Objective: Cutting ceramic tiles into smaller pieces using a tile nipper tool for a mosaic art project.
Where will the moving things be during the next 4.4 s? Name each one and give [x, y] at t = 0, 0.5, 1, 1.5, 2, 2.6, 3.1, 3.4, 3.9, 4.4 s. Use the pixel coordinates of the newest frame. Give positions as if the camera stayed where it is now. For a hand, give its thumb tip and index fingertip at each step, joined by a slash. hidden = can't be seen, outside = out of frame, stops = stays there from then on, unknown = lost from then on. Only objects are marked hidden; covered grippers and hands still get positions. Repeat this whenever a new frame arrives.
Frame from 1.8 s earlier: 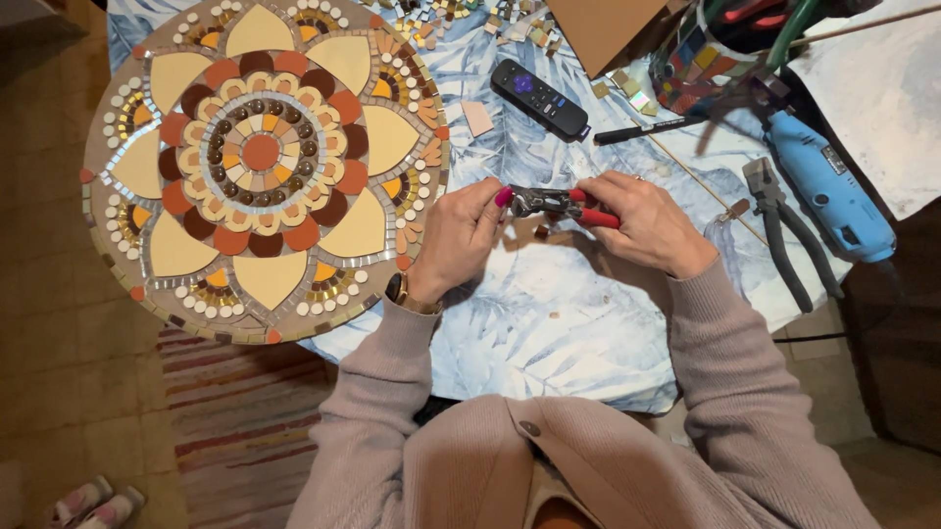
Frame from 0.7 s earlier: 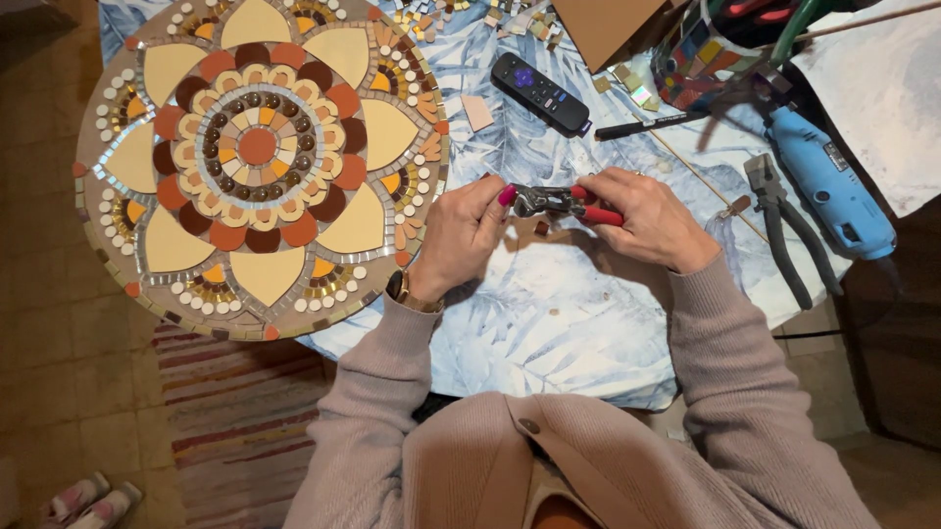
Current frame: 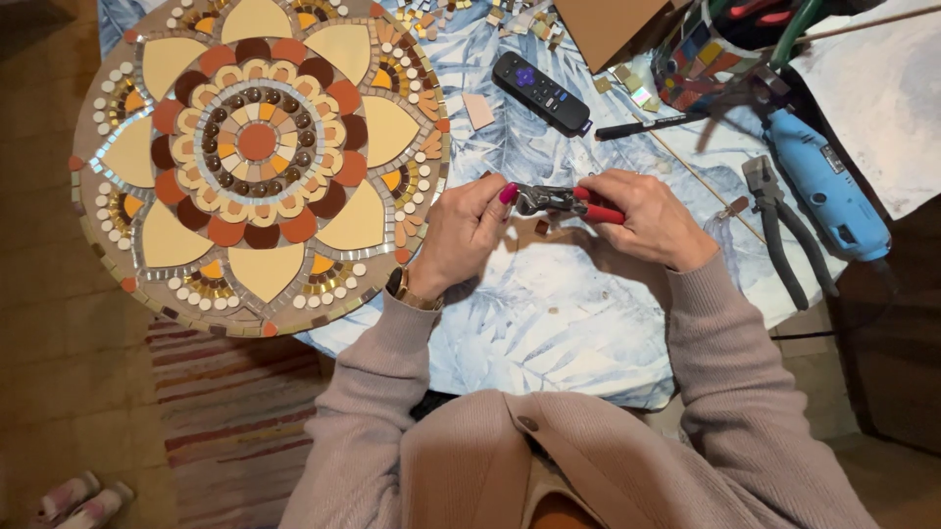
red-handled tile nipper: [568, 201] [600, 166] [594, 174] [584, 180] [574, 175] [582, 172] [556, 189] [554, 193] stops
small brown tile piece: hidden hidden [521, 187] [547, 206] hidden hidden [488, 170] [501, 175] [506, 179] hidden
left hand: [510, 188]/[502, 217] [519, 187]/[515, 216] [521, 193]/[513, 182] [547, 211]/[546, 191] [542, 228]/[535, 215] [491, 182]/[504, 198] [479, 165]/[495, 190] [489, 170]/[495, 198] stops
right hand: [597, 222]/[578, 188] [607, 205]/[591, 173] [583, 211]/[582, 195] [564, 224]/[576, 230] [558, 231]/[572, 225] [591, 209]/[569, 179] [584, 219]/[572, 181] [581, 216]/[572, 182] [583, 218]/[571, 181] [584, 218]/[576, 188]

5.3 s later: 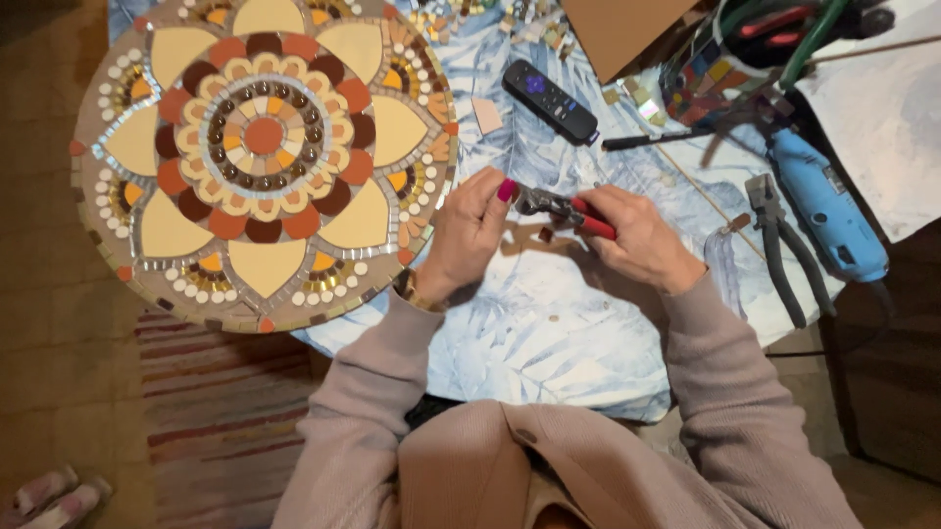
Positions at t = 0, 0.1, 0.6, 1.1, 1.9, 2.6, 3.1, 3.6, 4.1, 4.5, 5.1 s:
left hand: [506, 189]/[511, 215] [502, 184]/[512, 209] [499, 188]/[513, 210] [503, 190]/[512, 212] [505, 200]/[504, 223] [508, 207]/[495, 228] [516, 196]/[514, 212] [511, 192]/[513, 209] [510, 192]/[512, 211] [509, 197]/[508, 215] [508, 200]/[510, 219]

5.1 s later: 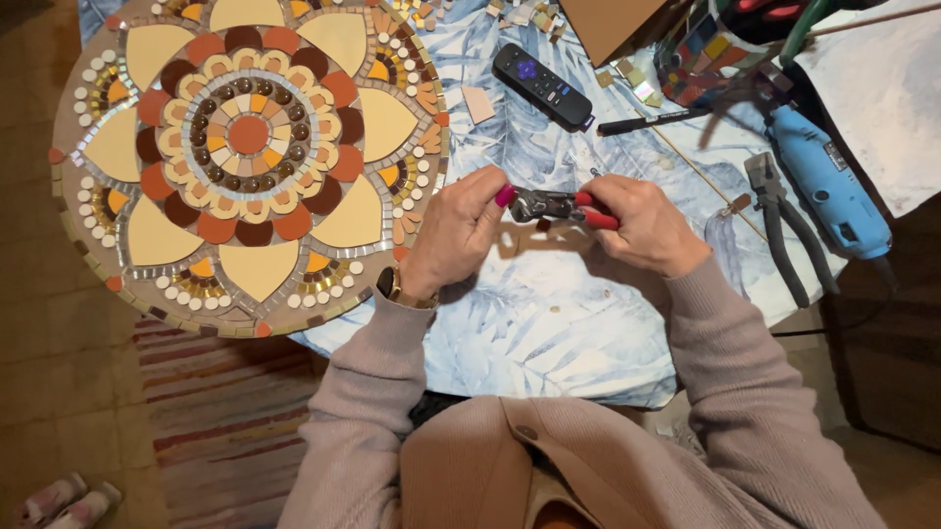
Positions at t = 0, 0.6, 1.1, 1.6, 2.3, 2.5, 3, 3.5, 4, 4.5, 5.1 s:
left hand: [503, 190]/[506, 209] [507, 201]/[505, 215] [507, 199]/[508, 217] [506, 199]/[511, 217] [505, 208]/[511, 223] [509, 201]/[513, 218] [517, 181]/[518, 200] stops
right hand: [588, 226]/[577, 197] [592, 227]/[576, 192] [594, 232]/[573, 197] [592, 226]/[581, 203] [597, 234]/[579, 199] [595, 229]/[578, 199] [594, 224]/[579, 184] stops

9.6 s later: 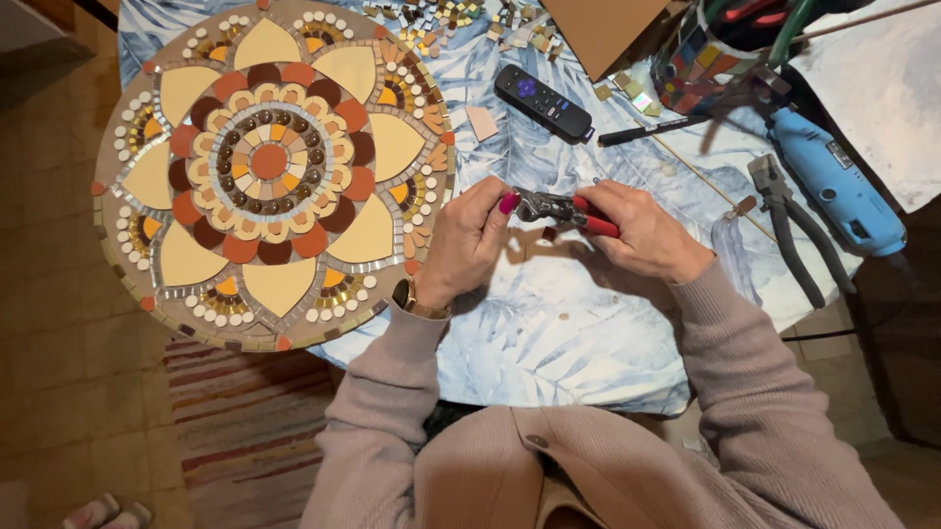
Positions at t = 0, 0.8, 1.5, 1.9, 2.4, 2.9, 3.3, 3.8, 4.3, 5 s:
red-handled tile nipper: [566, 210] [567, 215] [565, 223] [569, 225] [569, 229] [570, 231] [572, 208] [578, 193] [578, 184] [581, 181]
small brown tile piece: hidden hidden hidden hidden hidden hidden [509, 208] [498, 190] [499, 181] [496, 182]
left hand: [509, 200]/[513, 209] [504, 201]/[510, 215] [508, 215]/[505, 227] [508, 215]/[505, 229] [504, 219]/[508, 234] [504, 220]/[515, 233] [506, 209]/[508, 229] [493, 186]/[508, 205] [482, 176]/[508, 177] [462, 166]/[505, 170]
right hand: [595, 236]/[572, 198] [595, 239]/[575, 211] [596, 244]/[571, 207] [594, 242]/[581, 220] [599, 247]/[575, 212] [588, 243]/[586, 231] [596, 235]/[573, 203] [602, 224]/[583, 187] stops

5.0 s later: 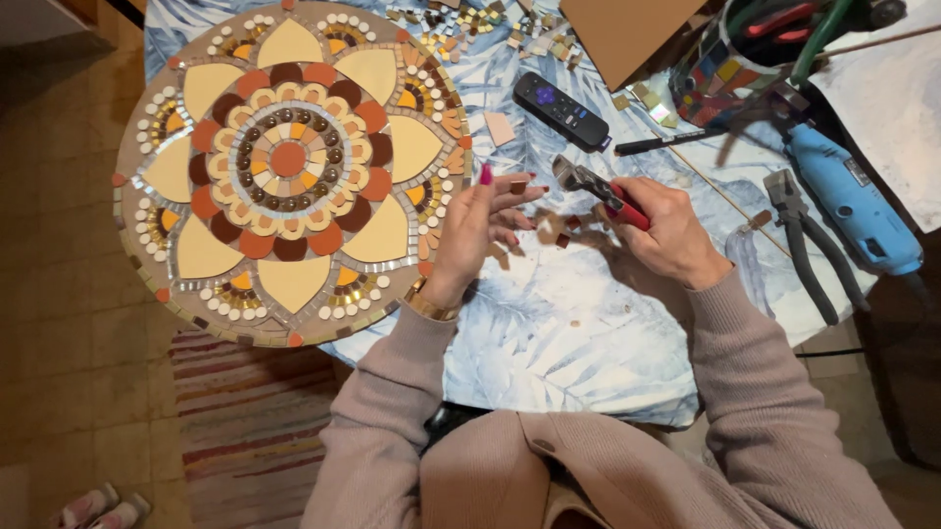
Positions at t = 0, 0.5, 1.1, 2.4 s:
red-handled tile nipper: [601, 191] [587, 225] [581, 219] [595, 198]
left hand: [486, 171]/[527, 177] [550, 233]/[552, 235] [555, 242]/[555, 250] [507, 194]/[505, 216]
right hand: [621, 228]/[608, 194] [566, 252]/[569, 221] [564, 251]/[568, 216] [610, 227]/[592, 199]

